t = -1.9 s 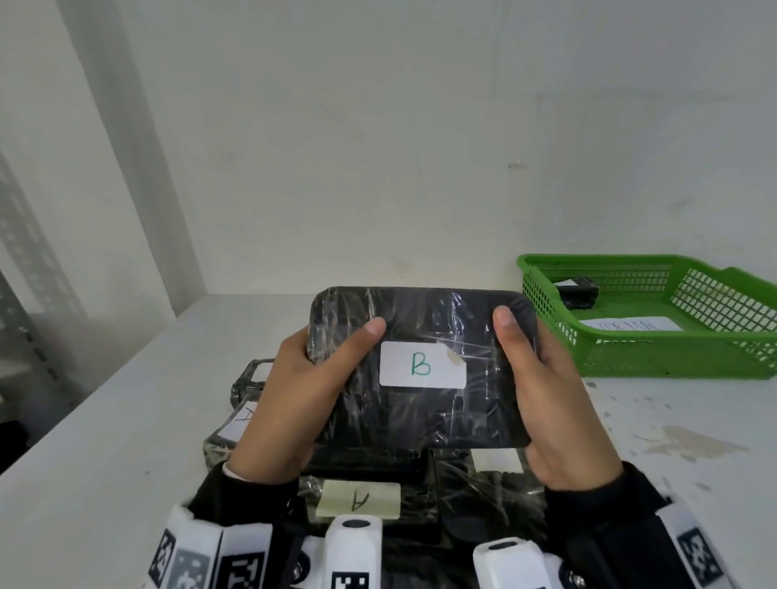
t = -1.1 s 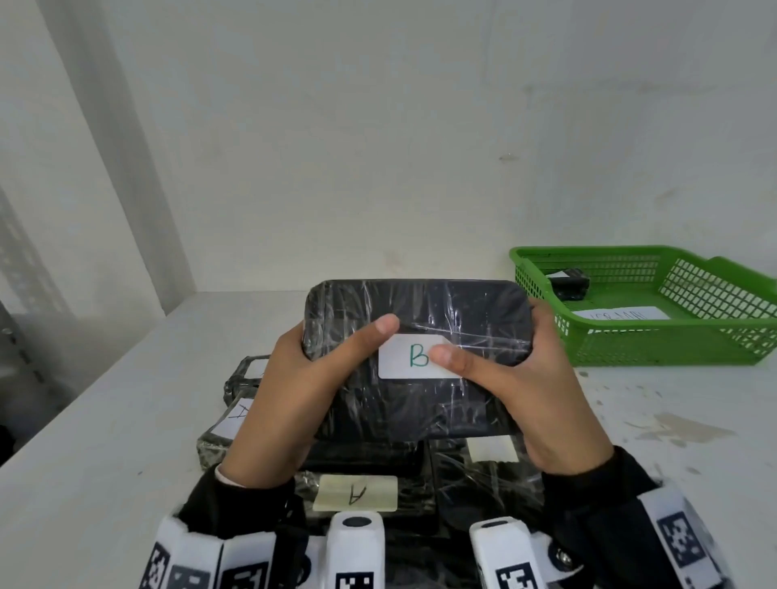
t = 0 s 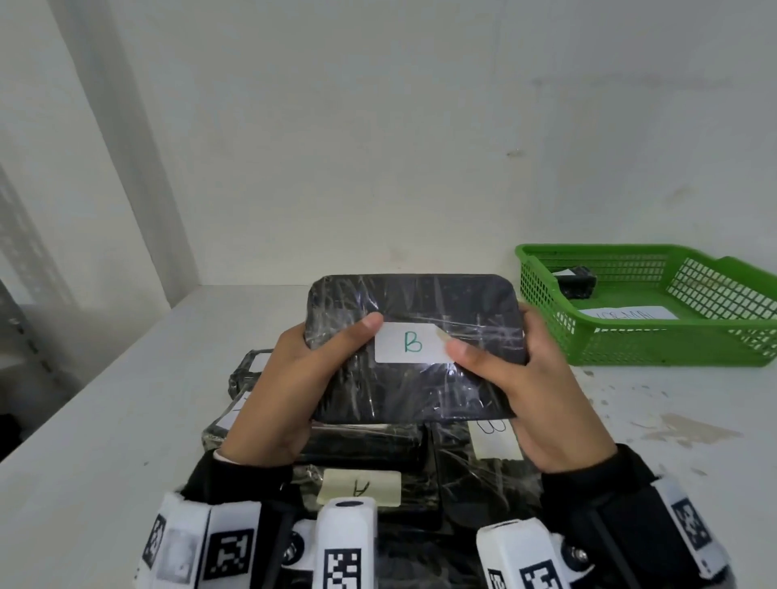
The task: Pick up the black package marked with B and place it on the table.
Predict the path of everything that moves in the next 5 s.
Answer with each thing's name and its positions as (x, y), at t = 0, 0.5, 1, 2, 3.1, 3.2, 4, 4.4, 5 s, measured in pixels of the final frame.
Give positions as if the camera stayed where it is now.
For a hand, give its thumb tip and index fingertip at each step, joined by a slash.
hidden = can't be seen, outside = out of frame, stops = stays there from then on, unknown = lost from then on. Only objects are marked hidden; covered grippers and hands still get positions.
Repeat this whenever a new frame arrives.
large black wrapped package with white label and green B: (415, 347) (412, 323) (408, 318) (420, 331) (410, 327) (408, 325) (396, 310) (397, 237) (401, 169)
left hand: (387, 321)/(379, 325) (384, 345)/(375, 317) (379, 347)/(370, 308) (352, 307)/(379, 300) (376, 353)/(363, 310) (375, 360)/(363, 308) (354, 302)/(348, 285) (346, 220)/(343, 188) (302, 122)/(325, 149)
right hand: (456, 355)/(474, 302) (450, 363)/(467, 291) (440, 364)/(470, 277) (509, 302)/(490, 263) (427, 374)/(479, 286) (430, 375)/(483, 283) (477, 294)/(483, 253) (469, 219)/(456, 196) (449, 199)/(466, 136)

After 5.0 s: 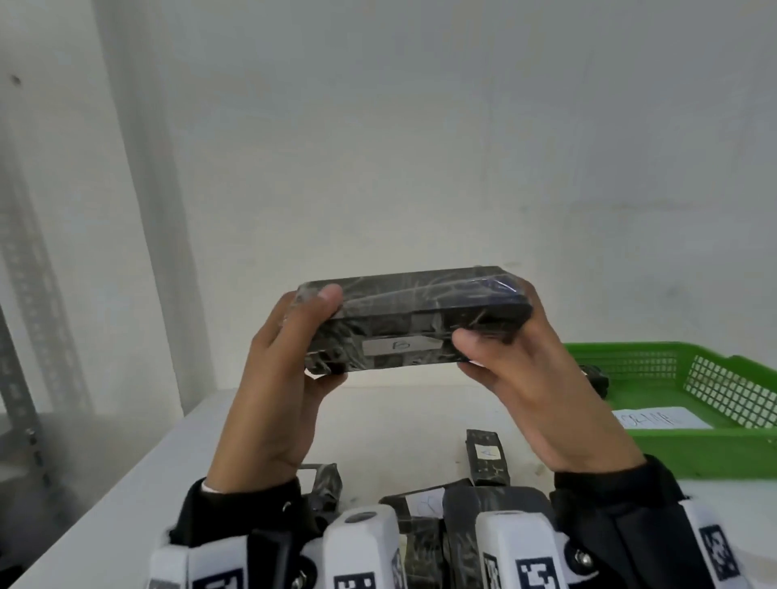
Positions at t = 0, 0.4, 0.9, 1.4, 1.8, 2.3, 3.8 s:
large black wrapped package with white label and green B: (413, 318) (406, 322) (424, 328) (425, 330) (426, 342) (428, 348) (461, 347)
left hand: (333, 295)/(348, 303) (337, 318)/(344, 309) (379, 312)/(381, 313) (376, 319)/(372, 309) (384, 336)/(367, 303) (385, 338)/(366, 307) (438, 350)/(397, 304)
right hand: (455, 342)/(465, 284) (492, 307)/(463, 307) (511, 293)/(495, 317) (486, 335)/(490, 328) (491, 356)/(480, 325) (492, 368)/(484, 336) (544, 350)/(529, 326)

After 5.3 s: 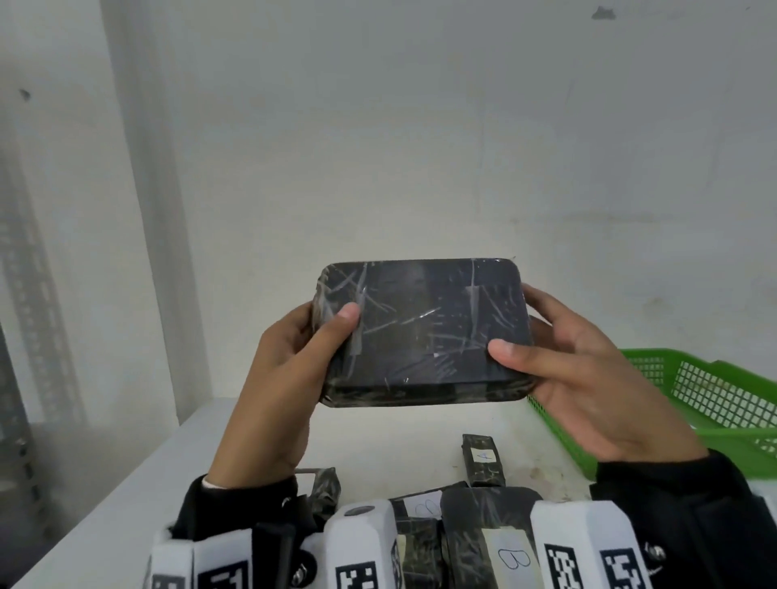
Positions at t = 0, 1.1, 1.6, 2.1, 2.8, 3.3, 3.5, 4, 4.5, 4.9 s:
large black wrapped package with white label and green B: (425, 332) (458, 349) (465, 353) (458, 347) (448, 322) (445, 319) (444, 325) (451, 324) (430, 329) (436, 334)
left hand: (360, 307)/(370, 304) (417, 282)/(382, 315) (460, 315)/(403, 315) (425, 351)/(398, 310) (397, 357)/(381, 284) (379, 336)/(378, 288) (373, 327)/(381, 289) (389, 310)/(388, 287) (361, 297)/(368, 291) (385, 295)/(368, 293)
right hand: (502, 354)/(483, 284) (528, 289)/(500, 303) (501, 311)/(498, 302) (499, 330)/(505, 297) (492, 363)/(499, 279) (528, 320)/(516, 255) (533, 300)/(515, 265) (595, 258)/(513, 252) (534, 276)/(489, 275) (529, 283)/(512, 307)

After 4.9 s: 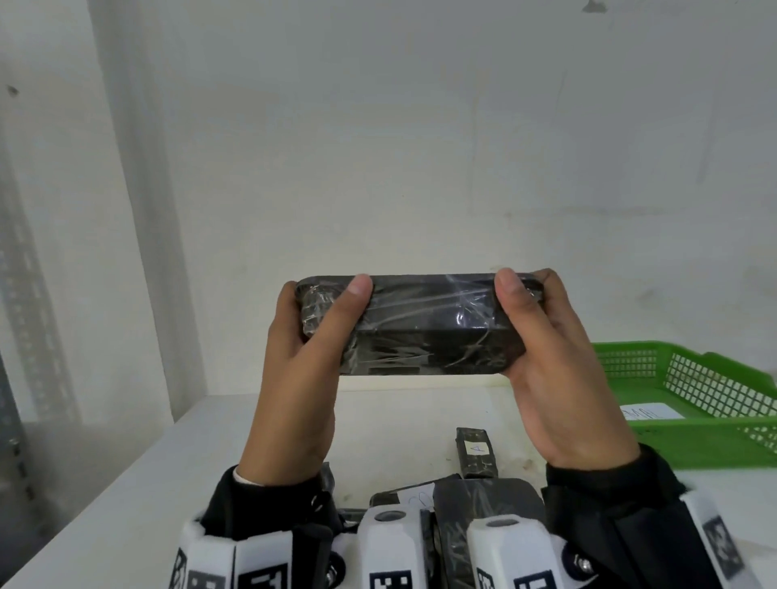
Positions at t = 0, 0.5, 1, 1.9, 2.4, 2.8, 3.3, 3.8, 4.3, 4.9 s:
large black wrapped package with white label and green B: (421, 323) (436, 324) (447, 323) (435, 323) (438, 329) (438, 324) (435, 321) (419, 322) (415, 313) (439, 308)
left hand: (370, 285)/(355, 285) (398, 306)/(368, 292) (392, 302)/(379, 292) (364, 264)/(365, 298) (401, 296)/(370, 289) (415, 309)/(369, 285) (369, 287)/(362, 275) (368, 303)/(354, 301) (337, 297)/(335, 268) (327, 284)/(341, 304)
right hand: (512, 270)/(498, 296) (501, 300)/(494, 289) (530, 270)/(490, 270) (544, 251)/(496, 302) (496, 295)/(496, 307) (477, 320)/(497, 299) (524, 274)/(496, 292) (519, 278)/(465, 285) (495, 306)/(505, 250) (528, 297)/(503, 288)

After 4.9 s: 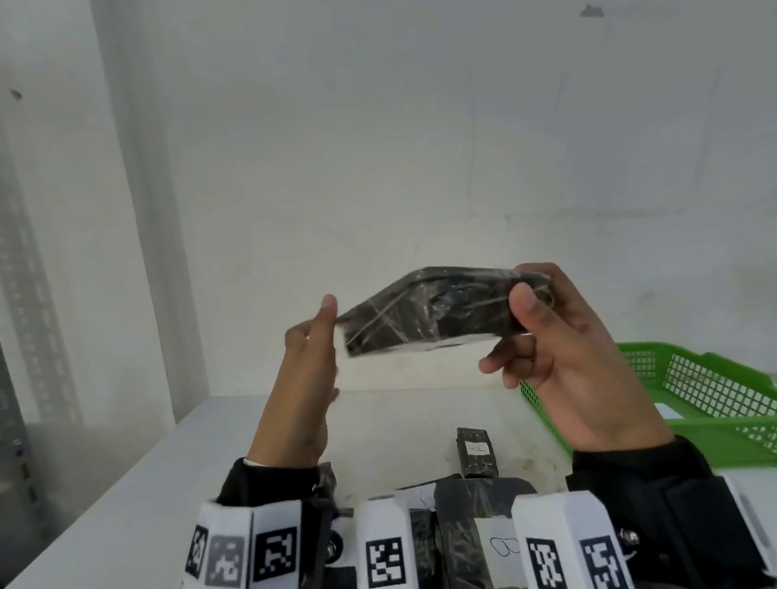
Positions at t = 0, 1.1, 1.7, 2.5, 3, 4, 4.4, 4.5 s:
large black wrapped package with white label and green B: (439, 308) (434, 334) (426, 342) (417, 329) (442, 307) (425, 318) stops
left hand: (329, 286)/(342, 305) (416, 305)/(389, 333) (417, 309)/(394, 325) (400, 337)/(319, 254) (425, 353)/(419, 291) (403, 337)/(397, 283) (415, 348)/(399, 279) (403, 345)/(395, 284)
right hand: (526, 298)/(502, 289) (480, 295)/(485, 326) (450, 314)/(453, 323) (468, 306)/(478, 302) (536, 263)/(500, 248) (459, 331)/(450, 305) (446, 344)/(451, 307) (442, 343)/(444, 308)

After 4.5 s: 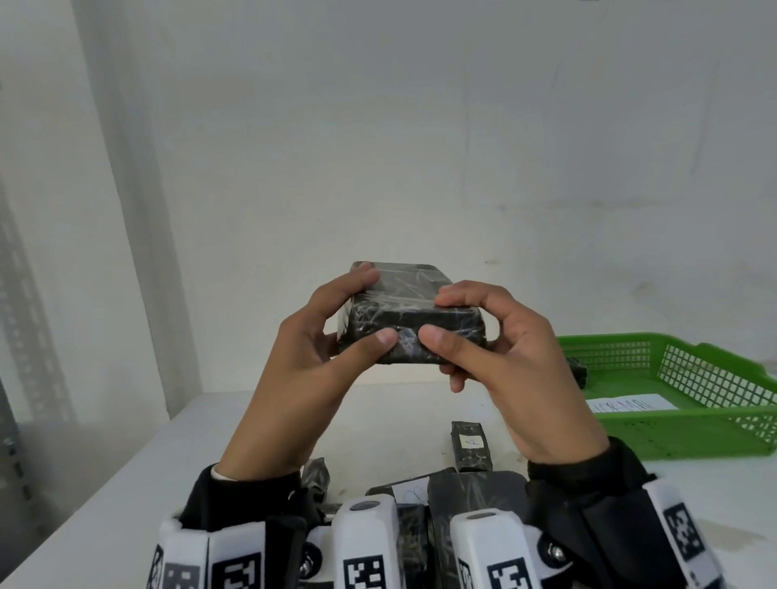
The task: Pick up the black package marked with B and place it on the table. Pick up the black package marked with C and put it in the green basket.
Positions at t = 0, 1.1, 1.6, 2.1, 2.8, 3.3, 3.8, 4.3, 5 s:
large black wrapped package with white label and green B: (410, 313) (390, 331) (392, 322) (511, 371) (682, 496) (684, 496) (744, 504) stops
small black wrapped package labeled C: hidden hidden hidden (573, 525) (573, 525) (573, 525) (573, 524) (585, 455) (442, 338)
left hand: (391, 341)/(383, 279) (326, 284)/(358, 284) (292, 288)/(335, 303) (412, 356)/(426, 399) (492, 404)/(485, 420) (514, 422)/(507, 438) (508, 419)/(501, 435) (505, 413)/(496, 429) (418, 319)/(428, 320)
right hand: (430, 338)/(433, 303) (442, 357)/(435, 291) (459, 340)/(456, 315) (561, 371)/(549, 349) (715, 480)/(716, 479) (705, 461)/(723, 465) (556, 496)/(538, 462) (576, 431)/(575, 417) (453, 330)/(437, 303)

